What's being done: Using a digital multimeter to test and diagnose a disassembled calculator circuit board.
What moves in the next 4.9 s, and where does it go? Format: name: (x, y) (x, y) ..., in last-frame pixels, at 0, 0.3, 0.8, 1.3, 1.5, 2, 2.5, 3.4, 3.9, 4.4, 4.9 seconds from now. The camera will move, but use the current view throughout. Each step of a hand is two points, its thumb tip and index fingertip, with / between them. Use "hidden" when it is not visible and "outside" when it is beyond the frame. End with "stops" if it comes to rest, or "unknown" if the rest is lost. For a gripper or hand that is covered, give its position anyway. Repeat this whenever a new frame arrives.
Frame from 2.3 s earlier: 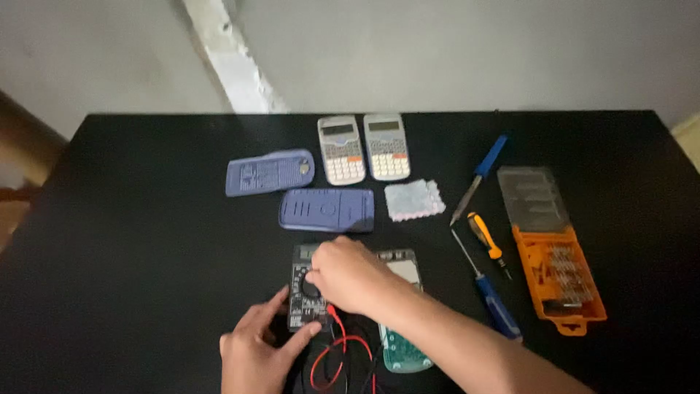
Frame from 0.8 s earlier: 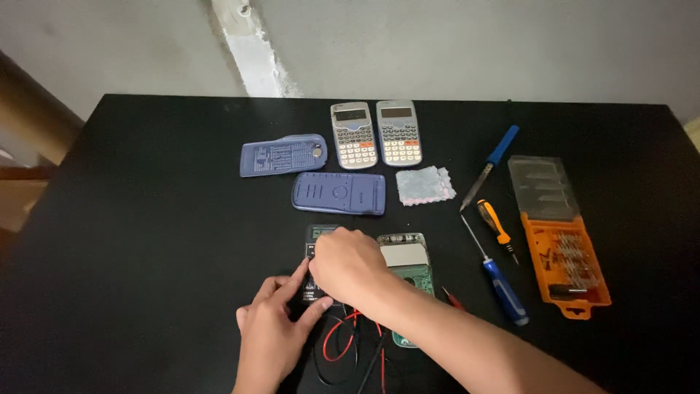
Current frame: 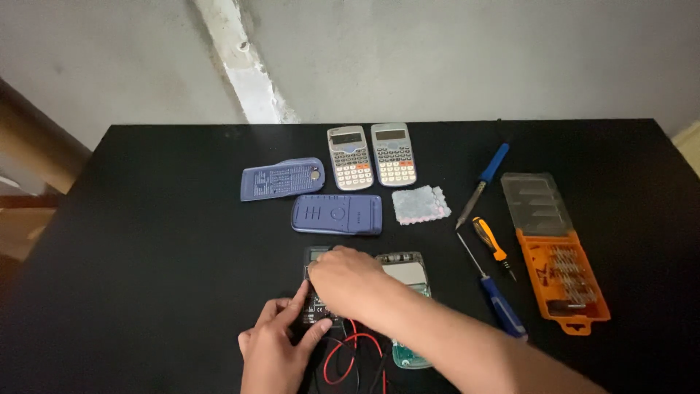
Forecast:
left hand: (331, 327)/(309, 288) (328, 326)/(309, 288) (329, 329)/(310, 288) (328, 325)/(306, 294) (329, 326)/(309, 289) (330, 322)/(310, 288) (328, 321)/(309, 290) (331, 324)/(310, 290) (322, 332)/(303, 287) (329, 330)/(297, 258) (327, 328)/(302, 260)
right hand: (334, 284)/(329, 284) (338, 287)/(326, 279) (320, 286)/(333, 286) (341, 273)/(348, 288) (328, 279)/(343, 292) (334, 283)/(332, 277) (331, 284)/(339, 282) (322, 287)/(338, 288) (326, 289)/(334, 293) (327, 297)/(332, 298) (327, 302)/(335, 299)

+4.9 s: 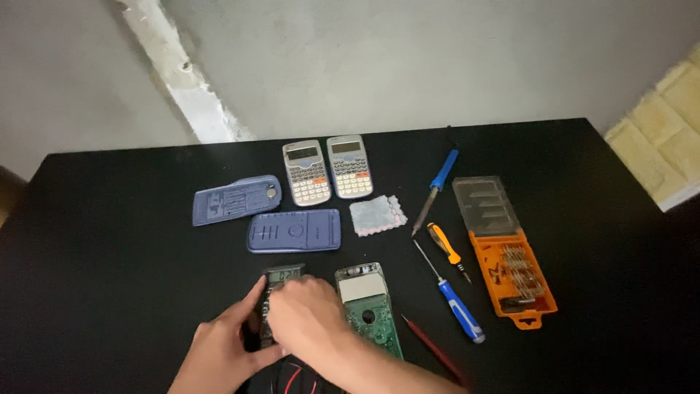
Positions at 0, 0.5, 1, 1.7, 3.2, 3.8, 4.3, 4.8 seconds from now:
red test probe: (431, 345) (431, 345) (431, 345) (431, 345) (448, 369) (428, 350) (418, 361) (417, 364)
black test probe: (340, 392) (340, 392) (340, 392) (340, 392) (312, 364) (346, 381) stops
left hand: (287, 352)/(260, 282) (285, 353)/(263, 281) (291, 350)/(262, 281) (288, 347)/(274, 287) (314, 380)/(325, 362) (371, 386)/(364, 359) (362, 377)/(359, 361) (359, 381)/(354, 366)
right hand: (286, 324)/(294, 320) (285, 312)/(293, 317) (292, 317)/(301, 320) (424, 304)/(417, 294) (434, 377)/(443, 367) (418, 346)/(410, 327) (399, 353)/(407, 361) (397, 357)/(406, 363)

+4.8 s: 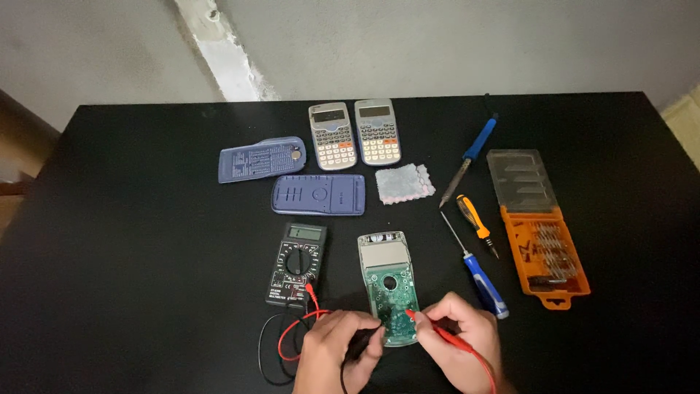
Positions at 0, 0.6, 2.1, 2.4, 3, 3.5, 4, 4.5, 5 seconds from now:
red test probe: (440, 332) (435, 331) (431, 327) (429, 324) (430, 326) (429, 326) (413, 234) (403, 248) (400, 248)
black test probe: (364, 339) (363, 338) (363, 337) (363, 332) (364, 333) (363, 334) (349, 275) (346, 278) (352, 274)
left hand: (379, 342)/(375, 328) (380, 340)/(374, 331) (376, 342)/(371, 330) (373, 336)/(368, 329) (376, 335)/(368, 330) (372, 340)/(366, 332) (360, 269)/(360, 252) (355, 271)/(355, 255) (360, 273)/(358, 249)
right hand: (417, 323)/(426, 330) (414, 326)/(420, 329) (411, 324)/(419, 326) (408, 323)/(419, 325) (407, 322)/(419, 326) (407, 321)/(419, 325) (405, 234)/(397, 225) (397, 251)/(397, 245) (393, 252)/(391, 246)

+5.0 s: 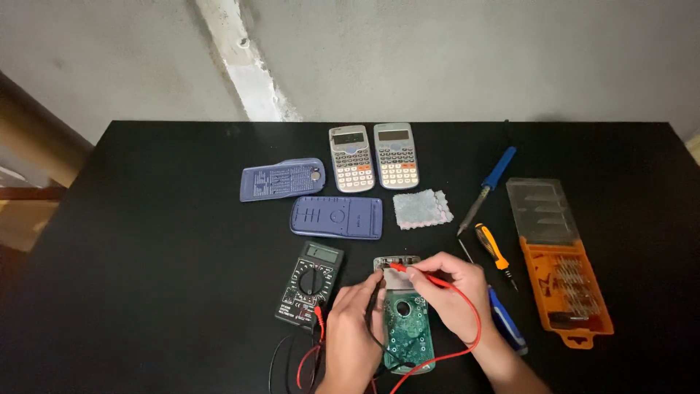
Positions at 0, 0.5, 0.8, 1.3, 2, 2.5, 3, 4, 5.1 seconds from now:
red test probe: (422, 276) (422, 272) (422, 271) (422, 271) (425, 271) (454, 268) (455, 269) (453, 269) (458, 275)
black test probe: (373, 300) (373, 295) (370, 293) (370, 292) (371, 291) (395, 284) (395, 284) (396, 285) (388, 290)
left hand: (381, 299)/(380, 275) (377, 299)/(380, 272) (378, 293)/(378, 271) (376, 292)/(378, 274) (377, 292)/(379, 272) (403, 285)/(406, 265) (403, 288)/(407, 267) (404, 289)/(406, 267) (400, 290)/(402, 272)
right hand: (414, 279)/(413, 272) (411, 275)/(410, 274) (411, 272)/(412, 272) (413, 274)/(411, 272) (414, 272)/(413, 271) (441, 250)/(444, 266) (441, 255)/(446, 269) (439, 255)/(445, 270) (450, 253)/(456, 281)

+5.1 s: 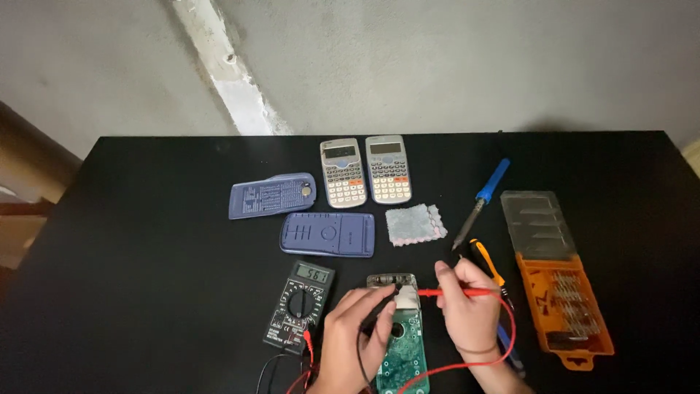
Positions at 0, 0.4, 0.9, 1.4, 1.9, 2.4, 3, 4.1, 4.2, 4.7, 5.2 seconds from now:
red test probe: (452, 292) (461, 323) (434, 375) outside (438, 382) (437, 385) (466, 393) outside outside outside outside
black test probe: (378, 311) (368, 363) (352, 391) outside (360, 385) (360, 386) outside stops
left hand: (391, 311)/(393, 291) (375, 373)/(375, 353) (365, 391)/(363, 376) outside/(373, 382) (374, 390)/(372, 374) (375, 392)/(372, 374) outside outside stops
right hand: (443, 269)/(450, 298) (460, 309)/(449, 309) (419, 377)/(414, 363) outside/(441, 389) (425, 391)/(429, 374) outside/(428, 378) (449, 376)/(445, 376) outside outside outside outside

